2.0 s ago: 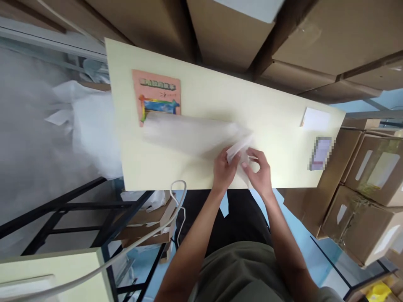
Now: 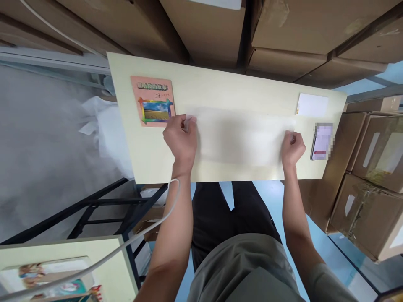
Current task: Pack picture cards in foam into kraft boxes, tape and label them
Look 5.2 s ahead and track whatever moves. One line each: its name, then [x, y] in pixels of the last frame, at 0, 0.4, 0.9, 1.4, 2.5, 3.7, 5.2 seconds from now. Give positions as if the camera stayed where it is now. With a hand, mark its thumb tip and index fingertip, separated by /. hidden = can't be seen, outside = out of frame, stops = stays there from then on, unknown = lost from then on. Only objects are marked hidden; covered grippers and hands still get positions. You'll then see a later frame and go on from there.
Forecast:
white foam sheet: [241, 137] [235, 137] [235, 139] [235, 139] [239, 139] [251, 139] [247, 131]
pink picture card pack: [154, 102] [154, 102] [156, 100] [163, 108] [222, 139] [222, 139] [238, 134]
left hand: [191, 120]/[191, 121] [227, 140]/[215, 124] [165, 122]/[159, 110] [137, 126]/[137, 131] [193, 145]/[188, 146] [218, 154]/[210, 144] [237, 146]/[233, 137]
right hand: [290, 130]/[288, 136] [240, 139]/[251, 124] [178, 135]/[175, 118] [168, 123]/[174, 114] [233, 144]/[231, 140] [226, 144]/[232, 134] [246, 139]/[241, 135]

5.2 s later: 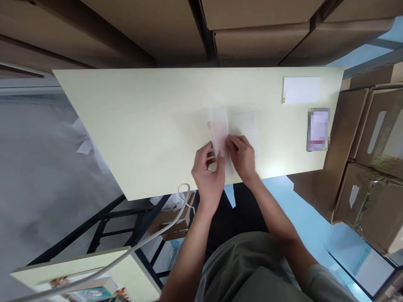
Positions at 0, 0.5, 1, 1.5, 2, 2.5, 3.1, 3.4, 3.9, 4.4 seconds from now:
white foam sheet: [228, 133] [242, 129] [223, 140] [106, 127] [100, 113] [110, 106] [91, 110] [106, 124] stops
pink picture card pack: [220, 137] [243, 133] [224, 142] [111, 130] [103, 114] [112, 107] [94, 111] [107, 123] stops
left hand: [218, 152]/[213, 142] [241, 143]/[238, 134] [228, 146]/[230, 145] [114, 140]/[109, 134] [91, 134]/[106, 124] [103, 128]/[111, 121] [111, 136]/[99, 122] [66, 290]/[60, 280] outside outside
right hand: [231, 141]/[225, 136] [257, 139]/[255, 133] [240, 143]/[240, 140] [135, 133]/[143, 129] [135, 131]/[136, 121] [141, 131]/[138, 113] [131, 127]/[127, 110] [91, 246]/[101, 223] outside outside

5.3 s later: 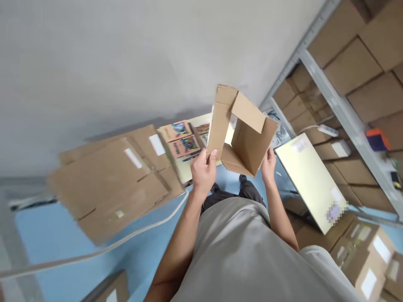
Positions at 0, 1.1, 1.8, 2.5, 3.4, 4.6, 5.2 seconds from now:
kraft cardboard box: [241, 133] [347, 174] [341, 171] [333, 172] [327, 173] [329, 171] [329, 171]
orange and blue tape dispenser: [377, 140] [377, 140] [377, 140] [377, 140] [377, 140] [371, 134] [373, 150]
left hand: [215, 150]/[214, 157] [324, 163]/[323, 152] [322, 176]/[317, 166] [317, 176]/[318, 164] [317, 166]/[316, 166] [370, 144]/[368, 146] [351, 155]/[350, 155]
right hand: [263, 149]/[261, 145] [346, 192]/[341, 195] [329, 186]/[329, 185] [327, 185]/[326, 185] [330, 184]/[327, 183] [364, 138]/[369, 136] [367, 152]/[359, 150]

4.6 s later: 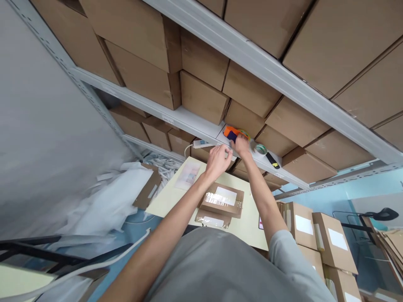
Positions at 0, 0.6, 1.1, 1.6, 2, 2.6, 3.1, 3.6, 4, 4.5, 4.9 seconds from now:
orange and blue tape dispenser: [234, 134] [232, 160] [227, 187] [220, 198] [221, 203] [222, 206] [234, 194] [228, 193] [226, 193] [229, 196] [247, 205]
left hand: [229, 152]/[229, 155] [217, 179]/[219, 178] [219, 198]/[218, 197] [212, 187]/[213, 184] [219, 191]/[215, 194] [217, 196]/[212, 199] [210, 191]/[208, 193] [205, 192]/[203, 194] [205, 194]/[204, 196] [210, 195]/[206, 192] [216, 199]/[213, 193]
right hand: [233, 141]/[238, 135] [229, 164]/[229, 162] [222, 194]/[219, 190] [217, 207]/[218, 203] [219, 214]/[222, 211] [222, 214]/[224, 216] [233, 199]/[238, 202] [225, 197]/[234, 200] [222, 198]/[232, 199] [223, 202]/[235, 201] [241, 212]/[250, 215]

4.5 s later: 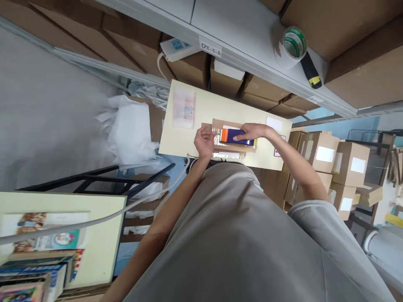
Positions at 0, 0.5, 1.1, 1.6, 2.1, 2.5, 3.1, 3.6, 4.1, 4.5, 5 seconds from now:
kraft cardboard box: [230, 141] [230, 141] [230, 141] [230, 141] [230, 141] [230, 141] [227, 143] [226, 124] [225, 132] [227, 119] [229, 128]
orange and blue tape dispenser: [237, 137] [262, 147] [282, 155] [273, 156] [270, 152] [263, 149] stops
left hand: [215, 132]/[209, 128] [222, 136]/[218, 129] [224, 136]/[221, 129] [204, 132]/[205, 126] [206, 133]/[208, 128] [206, 131]/[203, 125] [211, 131]/[212, 134] [199, 143]/[202, 135] [202, 127]/[198, 114] [202, 135]/[196, 118] [211, 133]/[212, 120]
right hand: [231, 143]/[246, 140] [255, 153]/[264, 154] [271, 160]/[281, 159] [266, 161]/[272, 159] [260, 152]/[263, 151] [258, 151]/[263, 148] [248, 142]/[246, 143] [246, 146]/[243, 142] [251, 134]/[248, 131] [248, 142]/[247, 134] [261, 143]/[256, 135]

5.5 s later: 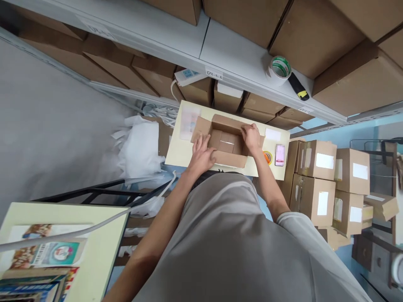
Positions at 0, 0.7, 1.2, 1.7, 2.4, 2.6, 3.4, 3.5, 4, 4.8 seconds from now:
white foam sheet: [188, 123] [188, 123] [188, 120] [197, 104] [235, 121] [221, 139] [229, 145] [229, 145] [229, 145] hidden
pink picture card pack: [188, 123] [188, 123] [188, 122] [198, 107] [235, 121] [221, 139] [229, 145] [229, 145] [229, 145] hidden
left hand: [214, 158]/[218, 153] [178, 124]/[177, 120] [191, 131]/[183, 128] [189, 118]/[184, 115] [219, 156]/[221, 152] [221, 158]/[223, 153] [209, 150]/[198, 135] [218, 156]/[207, 136] [218, 154]/[211, 132] [216, 141]/[208, 120]
right hand: [243, 131]/[240, 128] [243, 130]/[240, 128] [245, 141]/[243, 141] [233, 133]/[232, 127] [241, 132]/[240, 128] [231, 141]/[226, 139] [258, 149]/[266, 143] [253, 152]/[263, 143] [242, 155]/[245, 143] [248, 146]/[249, 140]

